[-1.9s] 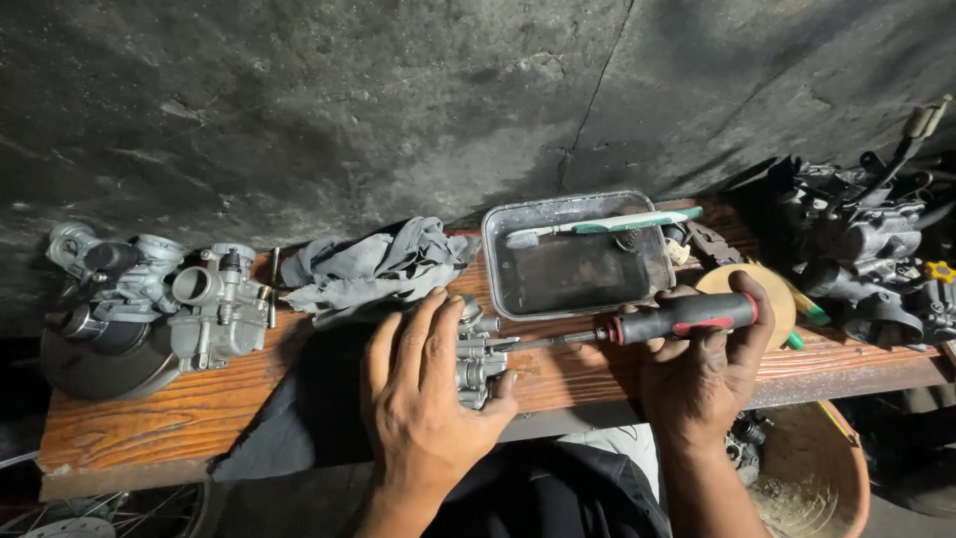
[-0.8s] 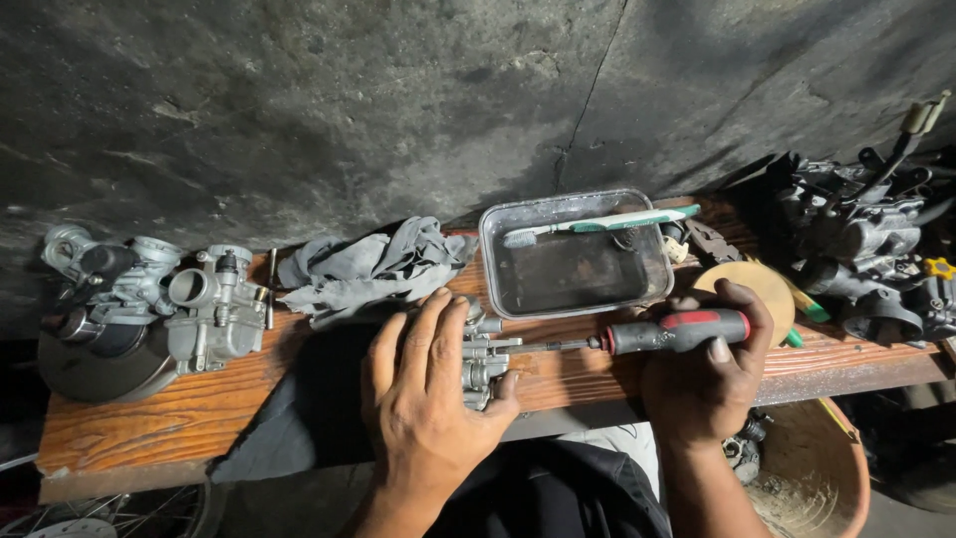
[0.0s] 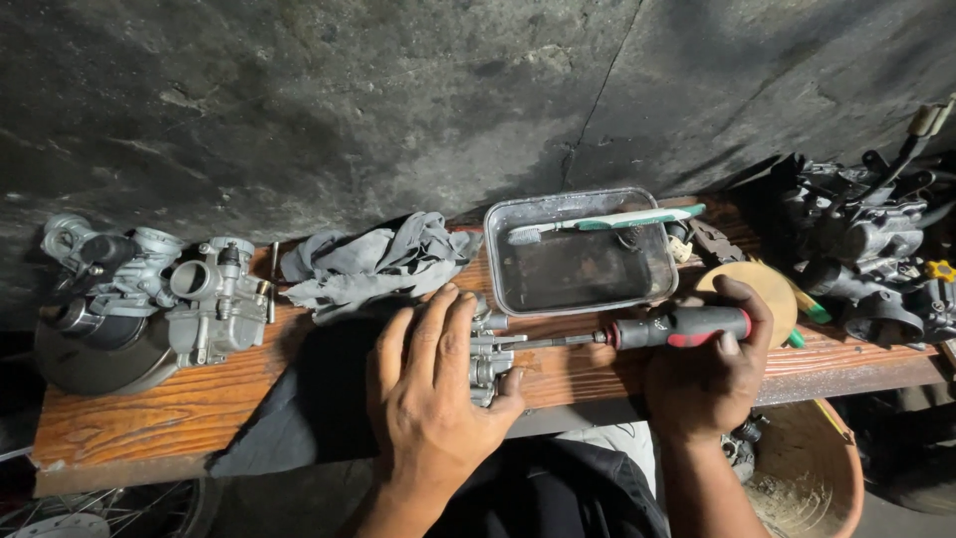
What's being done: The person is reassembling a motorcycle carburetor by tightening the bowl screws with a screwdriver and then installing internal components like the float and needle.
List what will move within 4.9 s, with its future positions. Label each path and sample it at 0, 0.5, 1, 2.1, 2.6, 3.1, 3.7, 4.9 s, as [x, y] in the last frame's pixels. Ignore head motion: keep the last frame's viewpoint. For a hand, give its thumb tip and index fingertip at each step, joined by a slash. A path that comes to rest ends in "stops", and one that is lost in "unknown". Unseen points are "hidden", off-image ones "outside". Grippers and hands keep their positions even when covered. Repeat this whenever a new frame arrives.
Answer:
right hand: [725, 335]/[726, 288] [736, 321]/[734, 299] [729, 335]/[730, 295] [722, 327]/[725, 306] [722, 345]/[722, 297] [725, 325]/[711, 308] [727, 326]/[724, 298] [722, 351]/[725, 293]

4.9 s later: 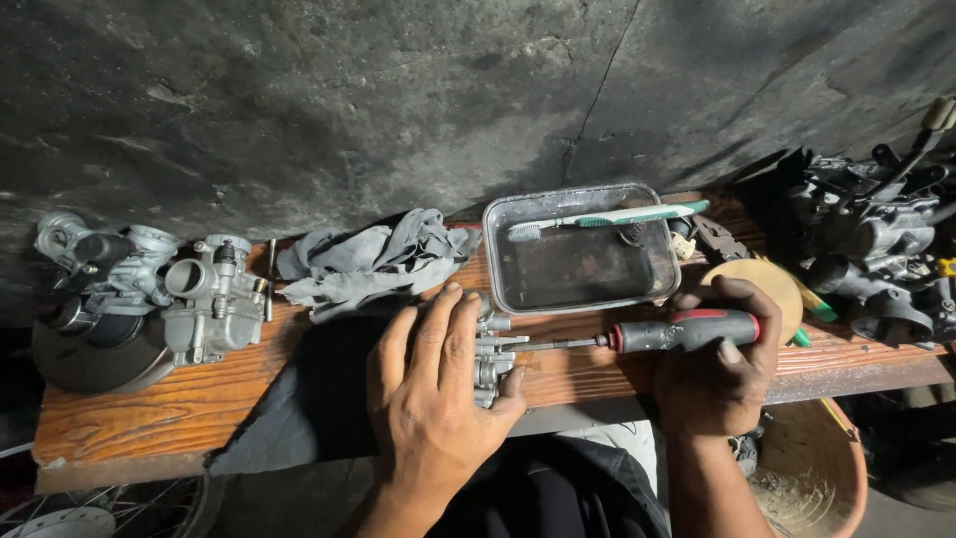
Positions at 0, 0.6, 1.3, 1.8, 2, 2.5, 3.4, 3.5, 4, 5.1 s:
right hand: [725, 351]/[728, 291] [724, 323]/[718, 302] [732, 325]/[730, 305] [727, 347]/[732, 289] [732, 331]/[725, 300] [728, 350]/[727, 293] [727, 351]/[730, 289] [727, 342]/[729, 296] [751, 349]/[728, 294] [725, 330]/[724, 307]

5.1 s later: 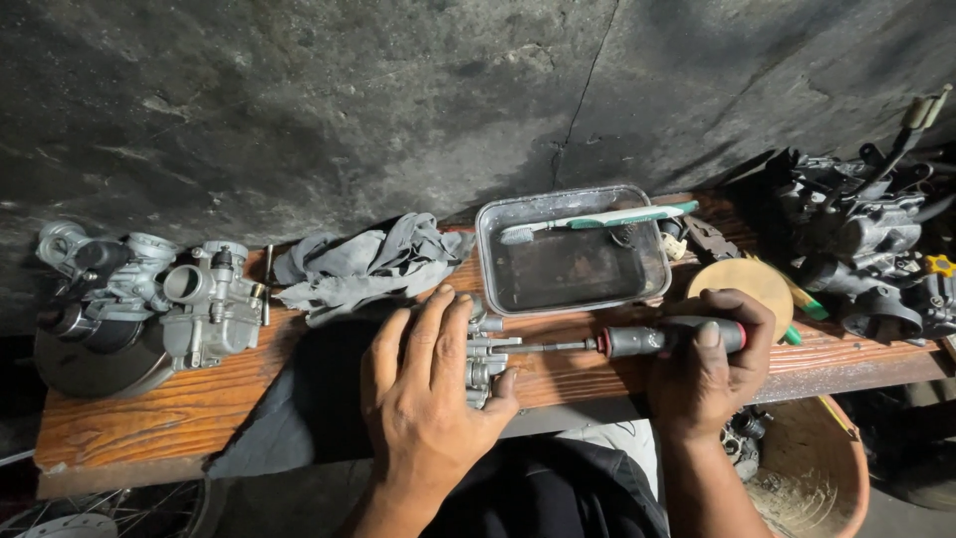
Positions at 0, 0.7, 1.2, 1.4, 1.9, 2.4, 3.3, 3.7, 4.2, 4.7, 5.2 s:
right hand: [713, 329]/[714, 306] [712, 351]/[718, 310] [728, 329]/[711, 302] [719, 354]/[720, 296] [722, 329]/[704, 314] [717, 335]/[715, 310] [718, 340]/[715, 313] [720, 323]/[703, 310] [714, 342]/[711, 290] stops

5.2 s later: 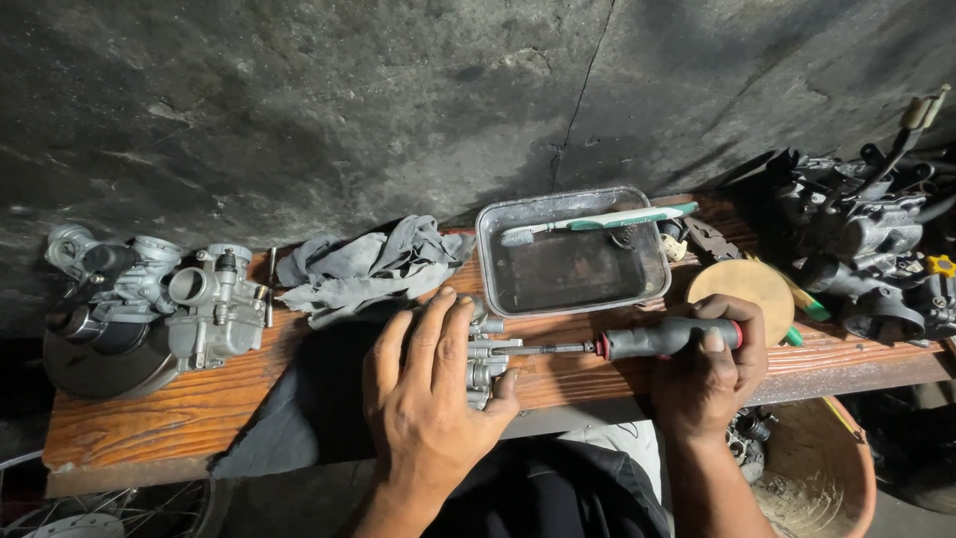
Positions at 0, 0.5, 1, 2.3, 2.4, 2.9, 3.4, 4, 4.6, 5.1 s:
red and black screwdriver: [626, 344] [625, 338] [629, 344] [647, 341] [640, 343] [629, 348] [626, 348] [625, 333] [628, 341] [629, 340]
silver carburetor body: [466, 356] [464, 355] [462, 358] [447, 351] [449, 350] [453, 350] [456, 351] [460, 351] [467, 353] [469, 354]
left hand: [503, 361]/[465, 305] [503, 365]/[468, 308] [497, 365]/[464, 306] [466, 366]/[431, 304] [464, 366]/[435, 302] [469, 365]/[438, 303] [471, 364]/[443, 304] [480, 366]/[452, 304] [484, 394]/[463, 304] [487, 395]/[465, 308]
right hand: [715, 338]/[704, 320] [687, 350]/[734, 295] [688, 362]/[725, 292] [663, 363]/[689, 314] [656, 365]/[681, 318] [640, 368]/[665, 323] [638, 369]/[663, 325] [627, 351]/[782, 296] [698, 356]/[750, 303] [714, 361]/[761, 294]

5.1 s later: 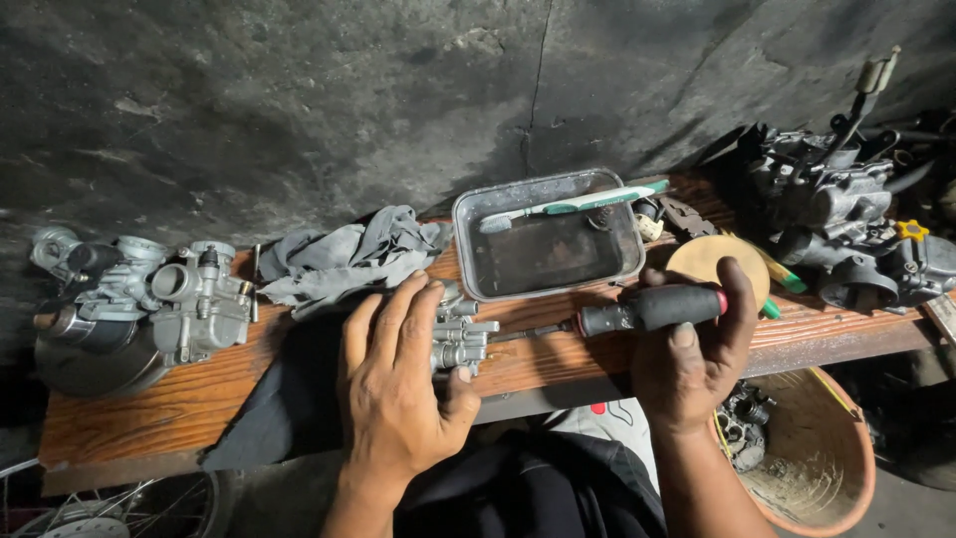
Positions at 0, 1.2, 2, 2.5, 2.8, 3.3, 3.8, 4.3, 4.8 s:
right hand: [684, 333]/[730, 266] [691, 340]/[727, 270] [686, 344]/[696, 310] [711, 325]/[688, 312] [699, 330]/[699, 299] [685, 318]/[693, 304] [682, 343]/[717, 268] [680, 329]/[697, 283] [661, 325]/[701, 289]

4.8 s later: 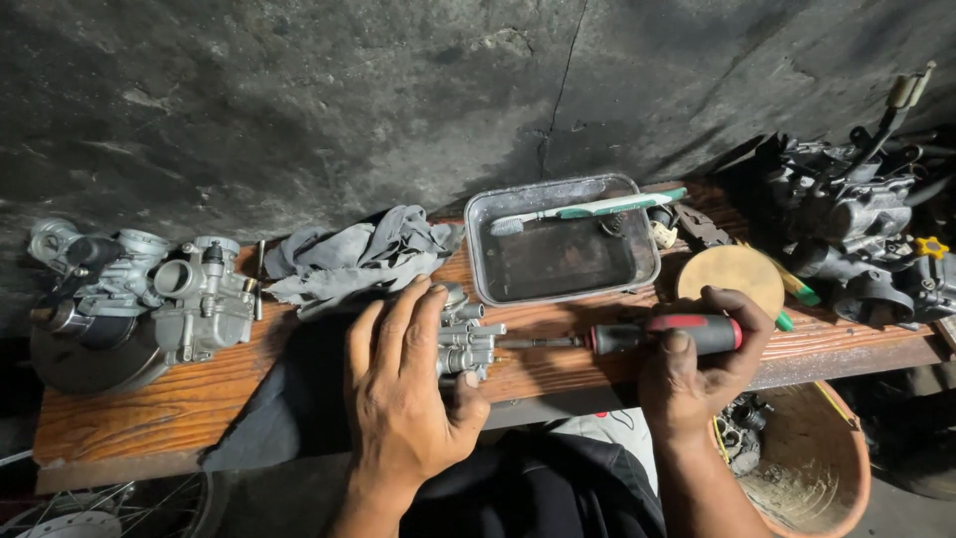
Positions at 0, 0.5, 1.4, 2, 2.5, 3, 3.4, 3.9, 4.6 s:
right hand: [679, 335]/[718, 300] [703, 361]/[722, 298] [698, 352]/[716, 301] [697, 333]/[709, 310] [685, 342]/[714, 296] [681, 337]/[706, 311] [688, 344]/[712, 308] [692, 353]/[726, 280] [681, 345]/[713, 307]

